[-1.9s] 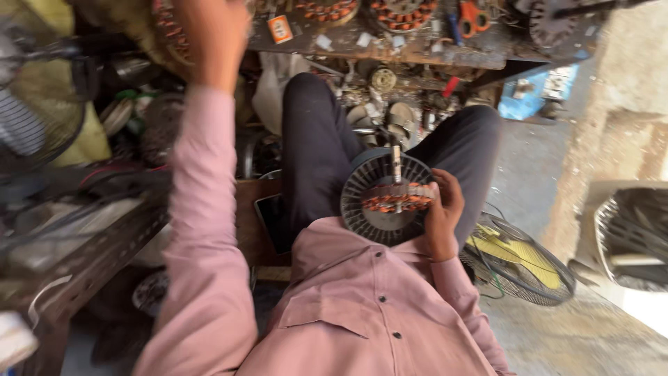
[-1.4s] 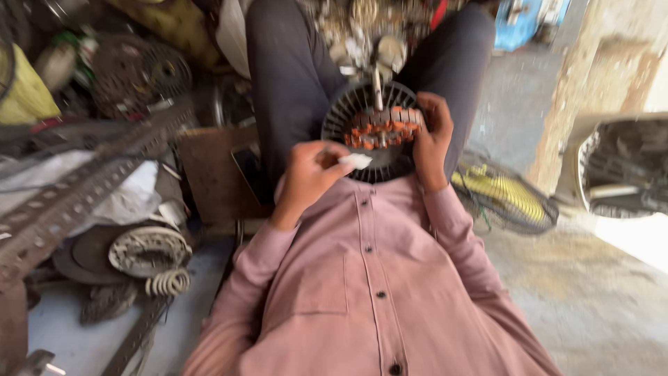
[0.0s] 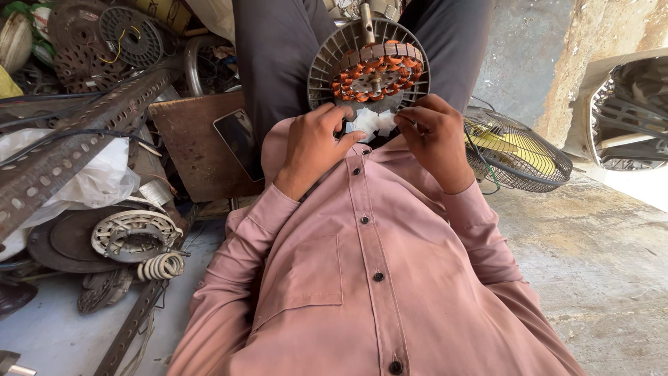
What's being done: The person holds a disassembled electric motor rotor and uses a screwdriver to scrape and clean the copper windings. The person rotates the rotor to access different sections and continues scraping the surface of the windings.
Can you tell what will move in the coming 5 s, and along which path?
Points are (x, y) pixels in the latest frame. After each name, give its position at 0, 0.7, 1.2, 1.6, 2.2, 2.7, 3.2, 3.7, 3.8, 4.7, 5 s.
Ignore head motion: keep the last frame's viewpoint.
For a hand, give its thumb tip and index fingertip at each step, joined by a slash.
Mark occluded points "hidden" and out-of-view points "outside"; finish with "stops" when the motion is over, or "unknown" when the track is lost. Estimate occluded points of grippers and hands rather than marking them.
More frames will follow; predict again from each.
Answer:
orange-handled scissors: hidden hidden hidden hidden (405, 153) (399, 156) (406, 152) (396, 157) (397, 154) (424, 97) (413, 96)
small white insulation paper strip: hidden (394, 145) (340, 127) (349, 96) (380, 108) (386, 114) (384, 113) (379, 111) (381, 111) (360, 113) (360, 107)
left hand: (363, 135)/(350, 118) (388, 148)/(384, 140) (338, 125)/(335, 120) (346, 109)/(343, 102) (376, 111)/(375, 103) (382, 119)/(381, 113) (380, 118)/(378, 111) (370, 114)/(370, 109) (372, 117)/(372, 110) (353, 117)/(353, 112) (357, 114)/(355, 113)
right hand: (400, 120)/(400, 113) (400, 153)/(402, 147) unknown

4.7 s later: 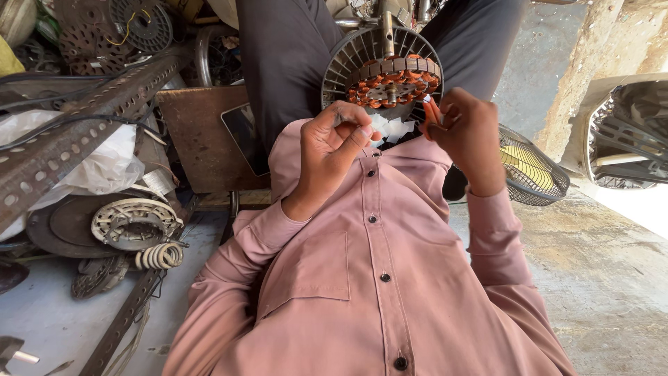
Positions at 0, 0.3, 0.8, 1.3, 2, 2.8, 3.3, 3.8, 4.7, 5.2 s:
motor rotor with copper windings and shaft: (392, 79) (392, 79) (392, 79) (392, 79) (392, 79) (392, 79) (394, 27) (383, 10) stops
orange-handled scissors: (430, 110) (420, 108) (414, 109) stops
small white insulation paper strip: (375, 127) (375, 122) (408, 149) (406, 146) (405, 148) (408, 143) (422, 64) (398, 38) stops
left hand: (368, 130)/(368, 126) (372, 128)/(369, 126) (402, 146)/(397, 137) (399, 148)/(388, 132) (405, 143)/(399, 143) (407, 138)/(406, 145) (382, 60)/(381, 50) (375, 51)/(385, 40) (377, 51)/(389, 37) (376, 49)/(390, 34)
right hand: (429, 120)/(441, 116) (416, 121)/(422, 115) (418, 149)/(413, 142) (408, 153)/(412, 142) (407, 154)/(415, 144) (412, 144)/(414, 140) (423, 63)/(431, 57) (404, 42)/(403, 33) (394, 37)/(400, 31) (396, 39)/(399, 32)

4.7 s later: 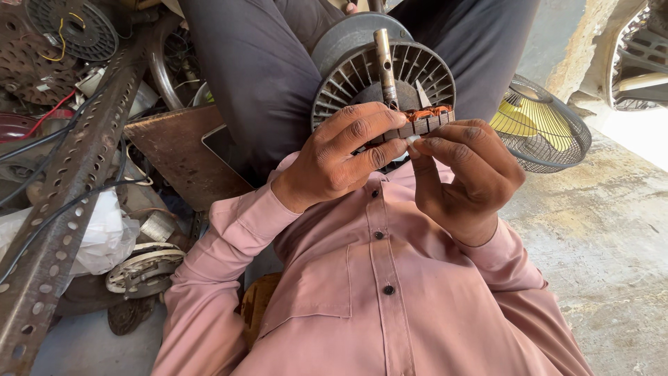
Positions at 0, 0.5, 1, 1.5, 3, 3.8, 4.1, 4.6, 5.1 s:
motor rotor with copper windings and shaft: (401, 125) (401, 128) (391, 130) (389, 131) (365, 93) (371, 123) (376, 134) (394, 141) (394, 141)
orange-handled scissors: (424, 99) (424, 99) (424, 99) (424, 99) (424, 99) (424, 99) (424, 99) (424, 99) (443, 103)
left hand: (392, 147)/(408, 139) (392, 149)/(410, 138) (400, 138)/(393, 85) (391, 144)/(384, 87) (380, 111)/(355, 90) (381, 129)/(346, 79) (384, 143)/(359, 110) (349, 184)/(339, 172) (374, 204)/(372, 191)
right hand: (416, 139)/(424, 142) (418, 141)/(423, 143) (415, 142)/(413, 140) (408, 145)/(407, 143) (390, 122)/(405, 114) (396, 135)/(405, 113) (396, 147)/(420, 102) (447, 167)/(456, 156) (458, 180)/(464, 156)

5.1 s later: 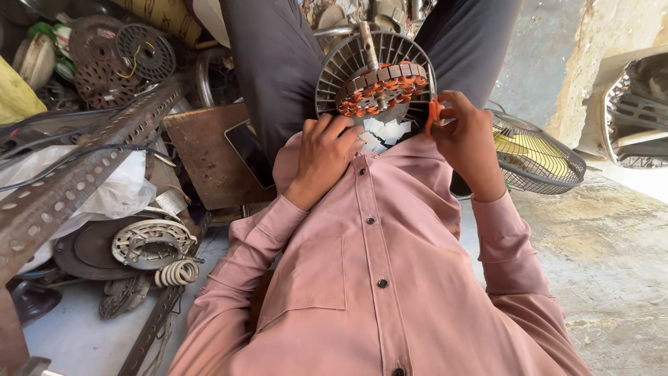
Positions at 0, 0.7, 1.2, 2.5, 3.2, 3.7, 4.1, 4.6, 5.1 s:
orange-handled scissors: (433, 109) (455, 109) (424, 138) (396, 155) (403, 164) (433, 144) (430, 110) (419, 116) (419, 116)
left hand: (363, 145)/(361, 130) (360, 142)/(356, 139) (356, 138)/(350, 139) (374, 128)/(375, 127) (378, 131)/(368, 108) (340, 126)/(333, 115) (326, 122)/(328, 115) (378, 149)/(365, 137) (390, 159)/(365, 155)
right hand: (436, 124)/(437, 98) (455, 130)/(463, 111) (432, 161)/(428, 140) (385, 176)/(386, 151) (394, 186)/(393, 158) (417, 157)/(420, 140) (426, 121)/(437, 105) (407, 141)/(406, 135) (400, 160)/(396, 157)

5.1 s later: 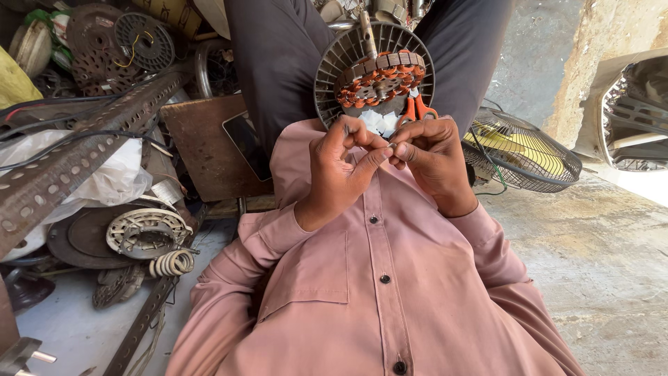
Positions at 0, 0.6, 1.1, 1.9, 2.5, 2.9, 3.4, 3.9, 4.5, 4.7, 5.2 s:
orange-handled scissors: (416, 107) (416, 107) (416, 107) (416, 107) (420, 104) (422, 104) (417, 150) (399, 159) (406, 155) (407, 154) (414, 157)
left hand: (389, 146)/(363, 141) (378, 134)/(373, 121) (387, 140)/(384, 140) (377, 137)/(373, 138) (343, 120)/(339, 112) (360, 129)/(358, 118) (358, 121)/(358, 114) (381, 122)/(382, 115) (382, 123)/(375, 102) (384, 131)/(375, 85) (380, 139)/(374, 70)
right hand: (398, 147)/(394, 145) (389, 141)/(395, 136) (391, 143)/(395, 135) (380, 140)/(381, 135) (419, 121)/(429, 101) (420, 126)/(431, 98) (412, 172)/(413, 139) (391, 182)/(387, 152) (399, 176)/(400, 149) (406, 174)/(405, 147) (429, 177)/(416, 154)

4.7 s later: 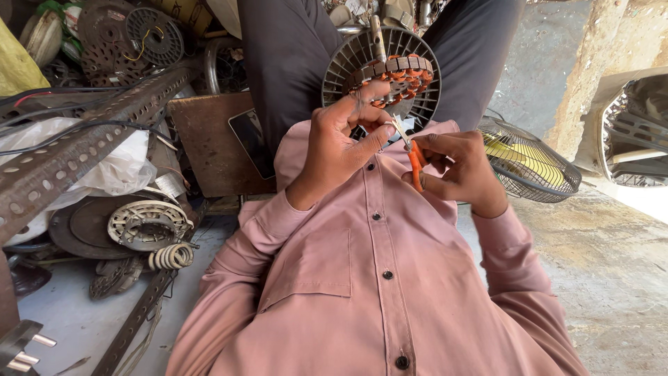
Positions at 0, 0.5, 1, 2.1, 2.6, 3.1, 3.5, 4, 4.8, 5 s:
orange-handled scissors: (412, 154) (418, 157) (429, 131) (424, 134) (406, 152) (412, 154) (411, 152) (410, 151) (406, 144) (451, 118)
left hand: (390, 129)/(383, 83) (386, 137)/(383, 68) (336, 112)/(335, 106) (364, 127)/(361, 122) (388, 113)/(373, 92) (393, 115)/(375, 84) (392, 113)/(377, 87) (383, 115)/(379, 112) (374, 112)/(371, 109) (343, 116)/(341, 109)
right hand: (410, 174)/(410, 147) (433, 177)/(420, 154) (423, 150)/(427, 131) (425, 154)/(422, 134) (396, 172)/(399, 149) (404, 174)/(404, 150) (404, 170)/(409, 156) (400, 168)/(406, 150) (397, 154)/(404, 141) (431, 132)/(437, 118)

